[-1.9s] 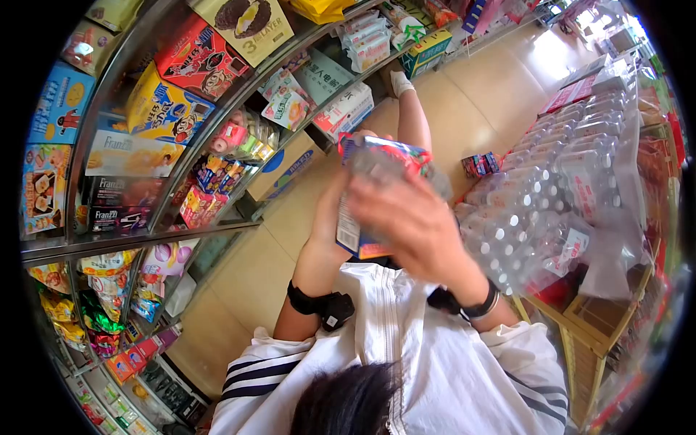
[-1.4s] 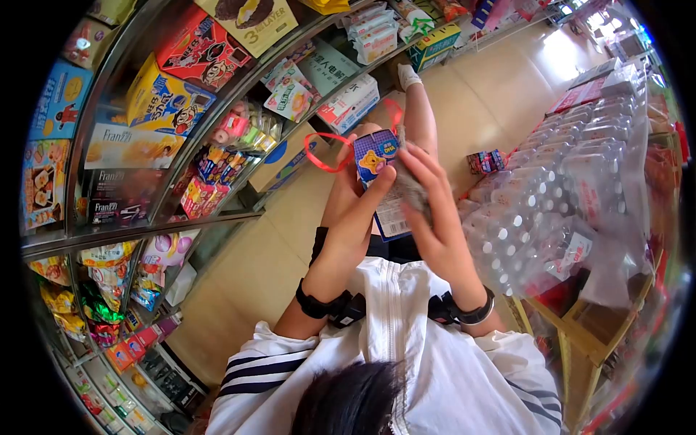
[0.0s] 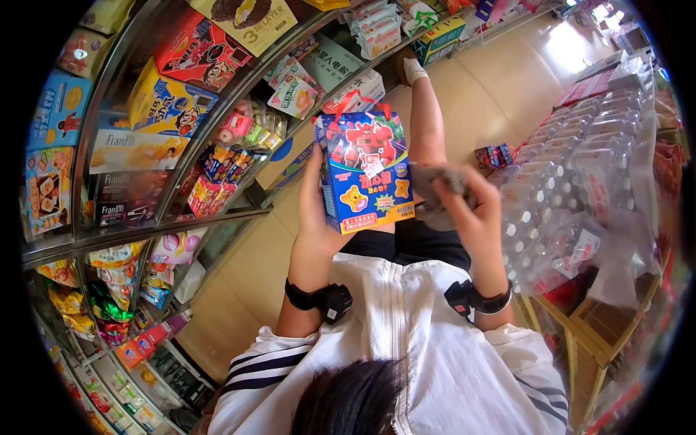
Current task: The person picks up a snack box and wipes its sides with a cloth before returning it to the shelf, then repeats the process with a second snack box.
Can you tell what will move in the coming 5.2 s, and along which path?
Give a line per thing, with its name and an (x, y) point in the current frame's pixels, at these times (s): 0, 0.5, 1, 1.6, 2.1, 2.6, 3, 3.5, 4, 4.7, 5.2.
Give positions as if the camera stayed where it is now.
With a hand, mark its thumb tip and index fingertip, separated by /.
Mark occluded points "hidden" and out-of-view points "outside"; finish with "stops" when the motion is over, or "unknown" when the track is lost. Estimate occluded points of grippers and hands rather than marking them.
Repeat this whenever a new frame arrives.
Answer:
blue robot snack box with red handle: (367, 171) (353, 145) (350, 164) (307, 154) (378, 220) (344, 57) (331, 56) (319, 54) (309, 53) stops
blue robot snack box with red handle: (486, 158) (486, 158) (486, 158) (486, 158) (486, 158) (486, 158) (486, 158) (486, 158) (485, 159) (482, 161) (461, 159)
gray cleaning cloth: (438, 194) (366, 185) (408, 190) (371, 230) (452, 188) (368, 55) (405, 72) (444, 95) (473, 115) (470, 150) (468, 168)
left hand: (312, 141)/(358, 129) (300, 146)/(346, 137) (313, 150)/(346, 131) (297, 143)/(334, 138) (370, 186)/(408, 198) (339, 136)/(368, 131) (341, 128)/(373, 125) (331, 128)/(364, 125) (324, 133)/(358, 128) (301, 148)/(341, 141) (327, 125)/(366, 122)
right hand: (433, 182)/(428, 160) (361, 239)/(330, 207) (409, 191)/(394, 159) (384, 236)/(362, 227) (428, 206)/(415, 161) (359, 61)/(363, 40) (318, 47)/(324, 37) (317, 43)/(319, 34) (468, 90)/(469, 83) (486, 153)/(493, 149) (468, 156)/(479, 153)

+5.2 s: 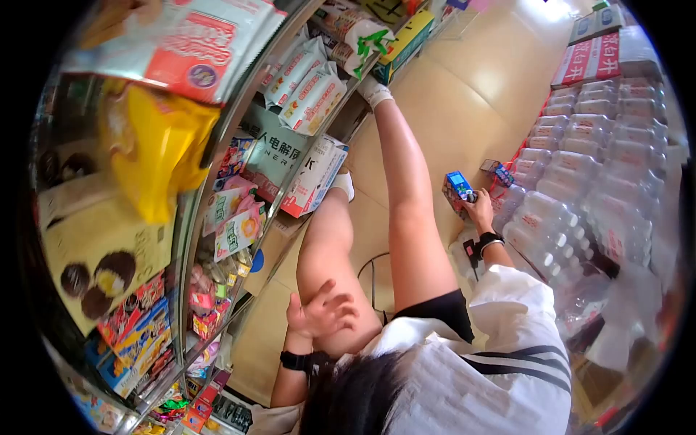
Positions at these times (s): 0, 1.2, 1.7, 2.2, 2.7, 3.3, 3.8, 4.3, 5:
blue robot snack box with red handle: (458, 191) (389, 395) (379, 384) (361, 396) (374, 366) (334, 390) (371, 391) (338, 386) (329, 405)
gray cleaning cloth: (468, 212) outside outside (421, 431) outside outside outside outside (409, 427)
left hand: (286, 297)/(329, 285) (346, 414)/(387, 403) (337, 419)/(362, 392) (310, 430)/(347, 404) (340, 402)/(314, 409) (310, 433)/(353, 404) outside/(328, 400) (302, 410)/(328, 394) outside/(289, 420)
right hand: (467, 198)/(478, 189) outside outside outside/(412, 419) outside outside (415, 433)/(383, 406) outside outside/(385, 417)

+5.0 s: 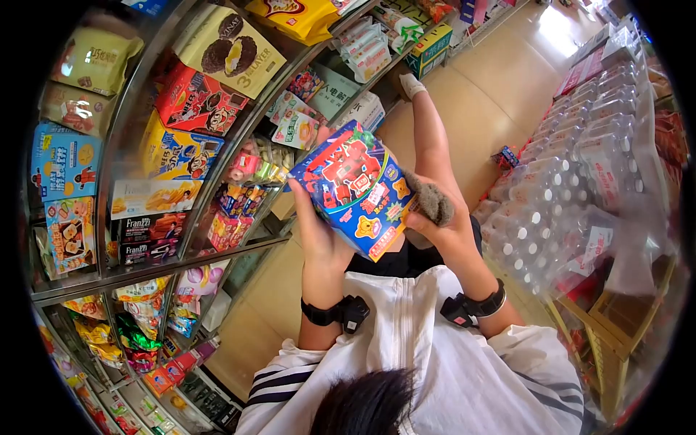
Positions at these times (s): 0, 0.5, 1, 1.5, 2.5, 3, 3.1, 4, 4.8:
blue robot snack box with red handle: (353, 189) (373, 203) (362, 193) (355, 189) (364, 234) (322, 92) (318, 93) stops
blue robot snack box with red handle: (506, 158) (506, 158) (506, 158) (506, 158) (506, 158) (506, 158) (506, 158) (506, 158) (497, 146)
gray cleaning cloth: (432, 199) (368, 202) (403, 191) (408, 222) (414, 191) (337, 82) (330, 82) (379, 91) hidden
left hand: (282, 173)/(328, 137) (310, 188)/(360, 154) (306, 179)/(343, 150) (316, 169)/(367, 148) (360, 207)/(394, 210) (341, 175)/(372, 165) (343, 174)/(374, 165) (339, 177)/(370, 168) (317, 183)/(350, 174)
right hand: (403, 215)/(408, 178) (367, 240)/(346, 183) (389, 217)/(391, 163) (406, 243)/(389, 203) (395, 208)/(377, 165) (330, 89)/(321, 70) (324, 88)/(316, 70) (375, 88)/(365, 75) (441, 119)/(444, 108)

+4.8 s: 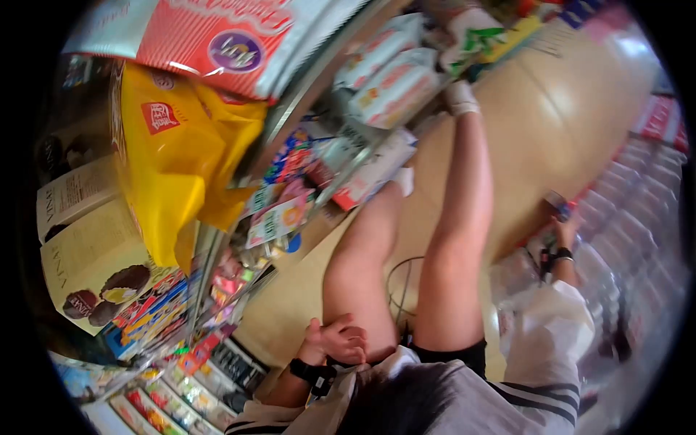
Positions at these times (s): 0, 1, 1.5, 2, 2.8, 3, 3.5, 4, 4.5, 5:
blue robot snack box with red handle: (556, 206) (479, 361) (370, 432) outside outside outside outside (355, 434) outside outside
gray cleaning cloth: hidden (532, 360) outside outside outside outside outside outside outside outside
left hand: (309, 315)/(350, 312) (336, 337)/(400, 330) (345, 423)/(389, 413) (350, 425)/(384, 418) outside outside/(355, 420) (315, 422)/(358, 427) (320, 427)/(353, 408) outside/(298, 413) (306, 426)/(339, 405)
right hand: (495, 144)/(501, 129) (510, 365)/(528, 321) outside outside outside outside outside outside outside outside/(405, 433)

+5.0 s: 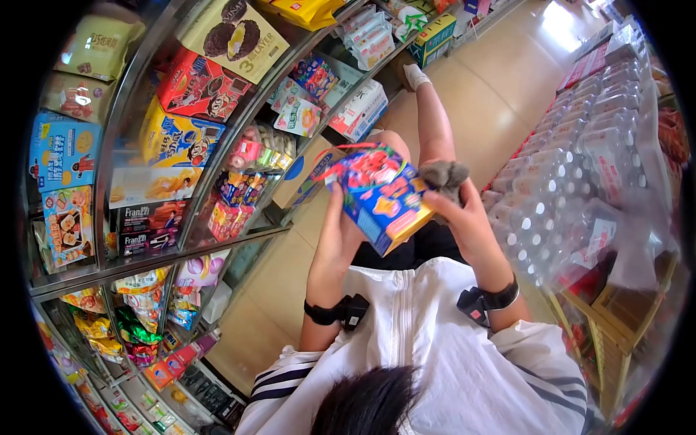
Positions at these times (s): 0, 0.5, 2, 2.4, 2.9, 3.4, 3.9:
blue robot snack box with red handle: (381, 197) (372, 192) (358, 191) (348, 190) (377, 232) (338, 193) (389, 257)
gray cleaning cloth: (444, 178) (384, 216) (401, 191) (417, 197) (374, 189) (398, 217) (435, 234)
left hand: (330, 177)/(361, 163) (326, 175)/(377, 153) (298, 170)/(330, 150) (295, 165)/(317, 152) (332, 172)/(360, 161) (294, 166)/(329, 156) (382, 189)/(409, 180)
right hand: (428, 192)/(430, 168) (390, 242)/(359, 224) (385, 213)/(379, 169) (393, 207)/(388, 184) (393, 189)/(372, 170) (404, 240)/(385, 235) (420, 251)/(389, 194)

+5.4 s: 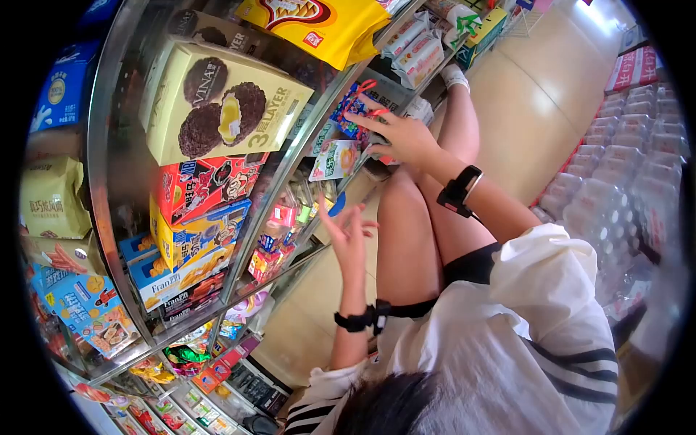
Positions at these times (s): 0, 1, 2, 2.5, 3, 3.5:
blue robot snack box with red handle: (357, 114) (377, 125) stops
gray cleaning cloth: (378, 142) (414, 146) (421, 151) (588, 310) (619, 155) hidden
left hand: (365, 214)/(336, 201) (356, 181)/(329, 179) (363, 190)/(353, 183) (385, 306)/(388, 305) (408, 293)/(408, 292) (405, 284)/(406, 283)
right hand: (371, 149)/(352, 113) (409, 140)/(425, 96) (406, 139)/(424, 102) (610, 285)/(601, 290) (621, 162)/(627, 168) unknown

